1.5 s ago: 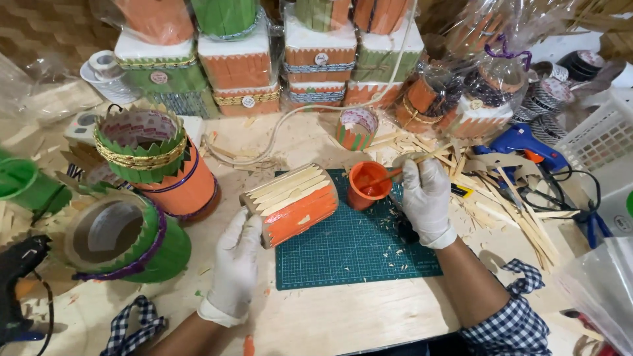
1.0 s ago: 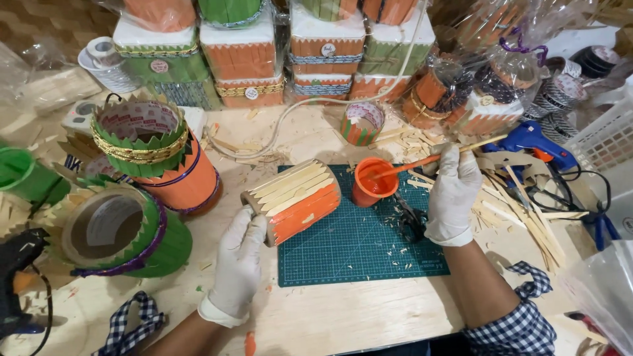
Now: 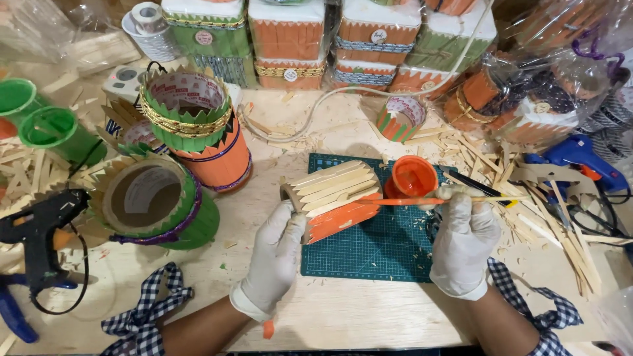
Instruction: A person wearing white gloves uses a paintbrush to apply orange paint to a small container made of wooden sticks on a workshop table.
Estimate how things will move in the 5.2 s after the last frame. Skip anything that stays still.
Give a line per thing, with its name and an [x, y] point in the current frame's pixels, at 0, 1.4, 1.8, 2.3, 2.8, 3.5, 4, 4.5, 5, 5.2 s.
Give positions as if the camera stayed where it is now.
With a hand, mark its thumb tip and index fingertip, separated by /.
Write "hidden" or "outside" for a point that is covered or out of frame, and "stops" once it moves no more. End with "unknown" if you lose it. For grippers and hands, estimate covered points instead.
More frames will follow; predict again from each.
paintbrush: [437, 201] [430, 204] [428, 204] [432, 207] [443, 204] [438, 204] [438, 206] [453, 206] [449, 207] [450, 215]
left hand: [300, 215]/[310, 226] [299, 216]/[315, 200] [299, 217]/[316, 207] [301, 217]/[318, 211] [301, 220]/[308, 238] [304, 225]/[311, 238] [303, 227]/[313, 236] [304, 227]/[307, 240] stops
right hand: [461, 197]/[452, 201] [454, 202]/[449, 208] [446, 200]/[432, 201] [453, 203]/[436, 201] [461, 199]/[449, 201] [451, 200]/[435, 199] [449, 203]/[441, 201] [464, 200]/[452, 200] [458, 203]/[449, 202] [466, 211]/[449, 209]

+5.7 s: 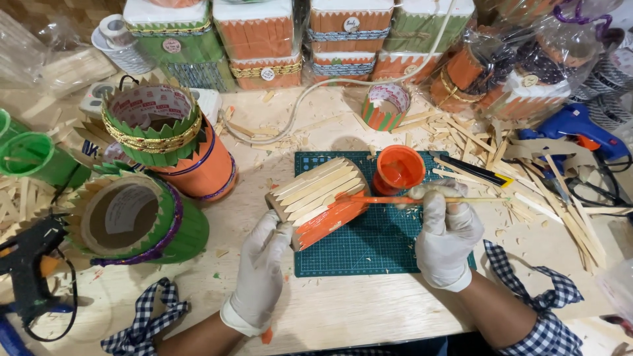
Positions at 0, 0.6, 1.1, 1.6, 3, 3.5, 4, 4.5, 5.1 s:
paintbrush: [422, 200] [437, 197] [430, 203] [446, 208] [480, 197] [445, 163] [489, 156] [508, 162] [475, 180]
left hand: [285, 229]/[296, 244] [287, 227]/[305, 204] [288, 226]/[304, 201] [288, 228]/[303, 211] [283, 227]/[284, 247] [286, 228]/[283, 247] [283, 227]/[287, 246] [283, 227]/[286, 247] [282, 225]/[282, 243]
right hand: [433, 193]/[420, 196] [448, 192]/[438, 192] [437, 200]/[430, 204] [454, 206]/[450, 202] [489, 194]/[472, 186] [446, 157]/[429, 156] [505, 149]/[488, 149] [521, 159]/[507, 157] [492, 175]/[478, 169]

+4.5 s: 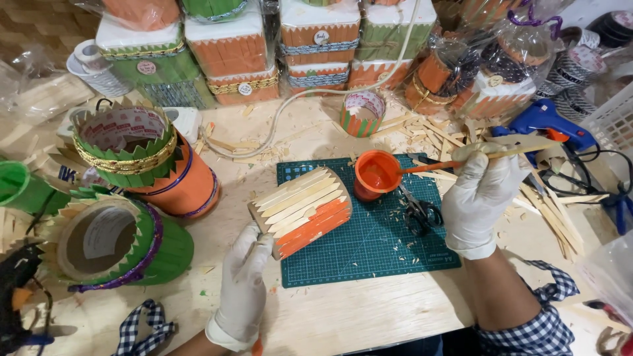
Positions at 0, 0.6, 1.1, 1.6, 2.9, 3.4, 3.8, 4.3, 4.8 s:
paintbrush: [473, 159] [444, 178] [420, 186] [415, 189] stops
left hand: [263, 238]/[267, 258] [262, 236]/[262, 255] [262, 239]/[264, 255] [263, 235]/[271, 218] [262, 237]/[270, 217] [263, 237]/[274, 238] [264, 238]/[262, 218] [263, 238]/[261, 215] [264, 237]/[281, 223]
right hand: [484, 156]/[472, 155] [460, 173]/[447, 168] [428, 180]/[411, 181] [428, 185]/[414, 183] [435, 182]/[416, 183] [437, 182]/[418, 183] [432, 184]/[416, 183] [434, 186]/[414, 186] [441, 184]/[422, 185]

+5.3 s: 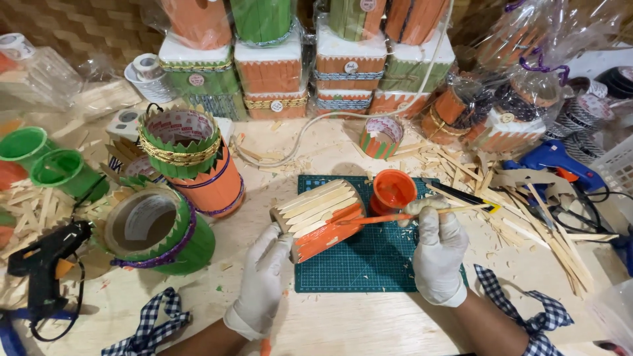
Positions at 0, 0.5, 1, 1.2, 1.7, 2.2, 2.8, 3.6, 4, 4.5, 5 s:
paintbrush: [413, 216] [479, 196] [433, 183] [463, 175] [463, 180] [387, 223] [393, 221] [382, 228] stops
left hand: [286, 234]/[299, 242] [285, 234]/[296, 223] [288, 234]/[299, 249] [289, 235]/[296, 254] [288, 236]/[301, 227] [289, 238]/[303, 239] [290, 238]/[304, 236] [290, 239]/[306, 235] [290, 241]/[301, 216] [291, 242]/[303, 223] [290, 243]/[305, 229]
right hand: [429, 210]/[412, 209] [495, 193]/[476, 191] [437, 178]/[429, 190] [476, 168]/[458, 170] [483, 171]/[471, 167] [407, 217]/[396, 212] [409, 219]/[398, 213] [402, 223]/[389, 221] [398, 224]/[386, 221] [398, 223]/[387, 220] [400, 222]/[394, 214]

